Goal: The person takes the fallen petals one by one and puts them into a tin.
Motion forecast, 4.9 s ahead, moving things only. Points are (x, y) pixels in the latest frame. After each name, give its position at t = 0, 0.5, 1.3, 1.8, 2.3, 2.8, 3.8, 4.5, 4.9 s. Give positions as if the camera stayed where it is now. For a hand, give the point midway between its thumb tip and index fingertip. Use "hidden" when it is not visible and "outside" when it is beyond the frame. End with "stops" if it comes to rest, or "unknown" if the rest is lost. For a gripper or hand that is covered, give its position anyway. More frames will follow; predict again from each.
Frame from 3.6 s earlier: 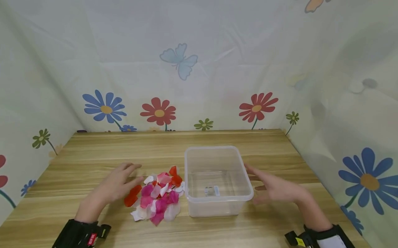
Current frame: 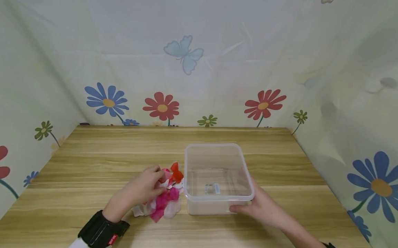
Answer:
clear plastic container: (218, 178) (213, 178) stops
white petal: hidden hidden (162, 170) (171, 163) (189, 168) (191, 188) stops
left hand: (170, 186) (168, 180) (171, 172) (177, 165) (195, 170) (195, 169) (167, 175) (166, 184) (163, 184)

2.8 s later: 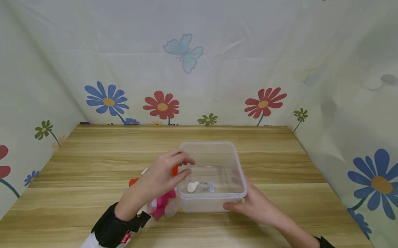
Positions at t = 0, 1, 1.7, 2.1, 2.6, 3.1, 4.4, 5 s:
left hand: (196, 168) (167, 173) (166, 182) (164, 183) (161, 184) (162, 183) (165, 170) (175, 155)

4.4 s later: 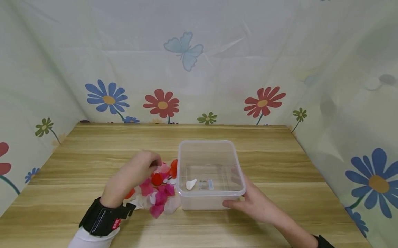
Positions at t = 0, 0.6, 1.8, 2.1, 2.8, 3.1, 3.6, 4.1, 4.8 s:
pale pink petal: hidden (167, 152) (211, 170) stops
red petal: (157, 179) (157, 179) (157, 179) (157, 179) (157, 179) (157, 179) (159, 178) (159, 177) (163, 172)
left hand: (165, 167) (175, 153) (191, 159) (180, 150) (167, 171) (166, 176) (166, 175) (165, 173) (166, 168)

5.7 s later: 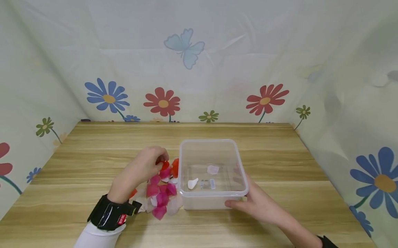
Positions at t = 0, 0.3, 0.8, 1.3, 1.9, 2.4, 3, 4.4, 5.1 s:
pink petal: hidden hidden hidden hidden hidden hidden hidden (159, 157) (185, 153)
red petal: (165, 165) (166, 163) (169, 157) (167, 157) (160, 160) (160, 163) (163, 174) stops
left hand: (171, 163) (171, 161) (174, 155) (172, 155) (168, 160) (168, 163) (164, 173) (173, 161) (192, 155)

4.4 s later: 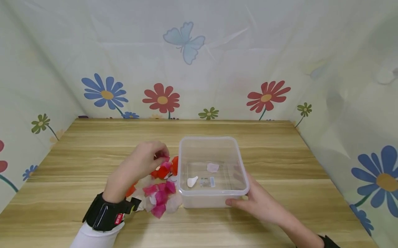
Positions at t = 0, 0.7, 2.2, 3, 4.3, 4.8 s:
pink petal: (159, 155) (185, 151) (190, 199) stops
red petal: (161, 172) (161, 172) (161, 172) (161, 172) (163, 169) (168, 154)
left hand: (173, 159) (193, 153) (177, 153) (171, 171) (169, 165) (172, 152)

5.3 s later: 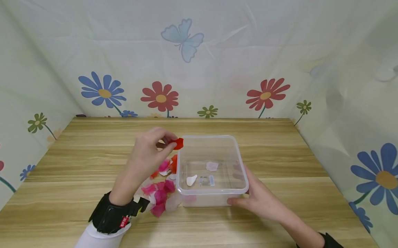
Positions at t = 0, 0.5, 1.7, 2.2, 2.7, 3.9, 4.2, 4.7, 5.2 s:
red petal: (178, 144) (191, 154) (192, 167) stops
magenta petal: (164, 165) (164, 165) (164, 165) (164, 165) (165, 164) (161, 159) (159, 155) (159, 148) (173, 145)
left hand: (181, 143) (195, 154) (178, 144) (173, 160) (172, 166) (167, 163) (168, 159) (168, 152) (182, 148)

